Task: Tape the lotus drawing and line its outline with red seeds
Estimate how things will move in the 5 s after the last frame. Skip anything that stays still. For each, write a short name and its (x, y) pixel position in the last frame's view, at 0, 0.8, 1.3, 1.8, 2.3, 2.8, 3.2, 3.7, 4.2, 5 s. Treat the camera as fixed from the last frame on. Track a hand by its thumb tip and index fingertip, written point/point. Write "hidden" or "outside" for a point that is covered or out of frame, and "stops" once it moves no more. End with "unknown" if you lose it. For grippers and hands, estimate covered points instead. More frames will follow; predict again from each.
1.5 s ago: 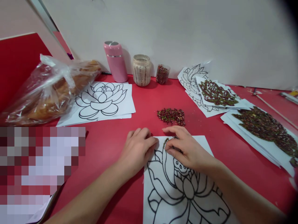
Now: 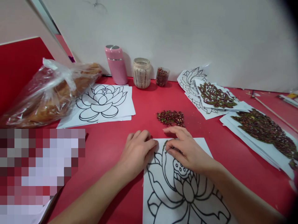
right hand: (171, 149)/(168, 152) (173, 147)/(170, 149) (173, 148)/(169, 151) (172, 148)/(168, 152) (171, 149)/(168, 153) (171, 149)/(168, 151) (173, 147)/(170, 148) (171, 147)/(169, 150) (173, 147)/(170, 148) (173, 148)/(171, 143)

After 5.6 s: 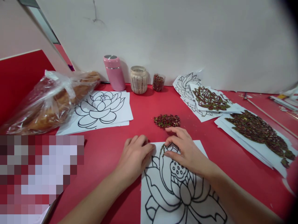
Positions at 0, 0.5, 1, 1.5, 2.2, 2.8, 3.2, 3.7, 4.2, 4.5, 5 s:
right hand: (168, 152)/(167, 147) (166, 152)/(167, 149) (166, 153)/(168, 148) (165, 153)/(168, 148) (170, 152)/(167, 154) (169, 153)/(166, 155) (167, 155)/(165, 156) (166, 153)/(166, 157) (166, 154)/(165, 156) (167, 152)/(164, 153) (166, 154)/(165, 157)

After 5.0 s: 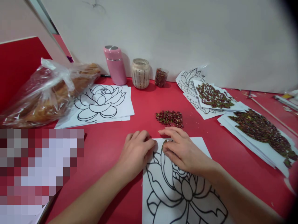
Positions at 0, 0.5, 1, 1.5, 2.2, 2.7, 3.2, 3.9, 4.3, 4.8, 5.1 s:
right hand: (168, 150)/(166, 154) (169, 151)/(167, 154) (168, 151)/(166, 155) (171, 150)/(167, 154) (167, 152)/(166, 151) (203, 129)/(196, 125) (205, 149)/(195, 142) (206, 147)/(197, 141) (186, 126)/(181, 125) (175, 121)/(173, 124) (177, 119)/(176, 120)

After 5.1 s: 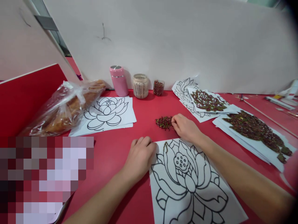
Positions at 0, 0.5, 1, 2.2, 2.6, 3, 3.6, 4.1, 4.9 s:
red seed: (172, 123) (169, 148) (165, 151) (164, 149) (166, 147) hidden hidden hidden hidden
right hand: (174, 123)/(174, 124) (173, 149)/(172, 151) (169, 151)/(167, 153) (168, 150)/(167, 151) (170, 148)/(168, 148) (167, 150)/(166, 147) (182, 123)/(179, 122) (171, 125)/(169, 126) (176, 129)/(176, 132)

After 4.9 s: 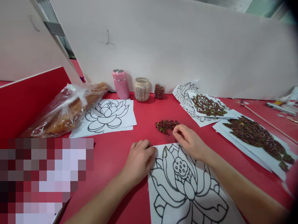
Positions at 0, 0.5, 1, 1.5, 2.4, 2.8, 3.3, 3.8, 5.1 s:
red seed: (173, 131) (163, 157) (163, 158) (163, 158) (163, 157) (163, 157) (162, 157) (162, 157) hidden
left hand: (153, 153)/(158, 154) (154, 153)/(158, 154) (154, 153)/(157, 154) (158, 158)/(160, 159) (156, 162)/(162, 162) (156, 161)/(161, 162) (157, 158)/(160, 161) (157, 158)/(160, 161) (151, 153)/(156, 152)
right hand: (176, 134)/(175, 137) (168, 157)/(166, 160) (167, 157)/(165, 160) (167, 158)/(165, 160) (169, 159)/(167, 158) (169, 157)/(166, 158) (167, 159)/(166, 158) (166, 157)/(166, 158) (187, 129)/(183, 127)

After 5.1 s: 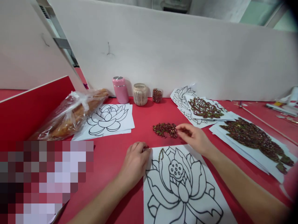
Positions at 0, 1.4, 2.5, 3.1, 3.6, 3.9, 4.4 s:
lotus drawing sheet with seed pod: (182, 189) (187, 183) (181, 179) stops
red seed: hidden (174, 140) (162, 158) (162, 158) hidden hidden hidden
right hand: (181, 131)/(178, 129) (176, 137)/(177, 142) (165, 157)/(166, 161) (166, 158)/(165, 158) (168, 156)/(169, 152) (169, 154)/(169, 152) (166, 157)/(166, 152)

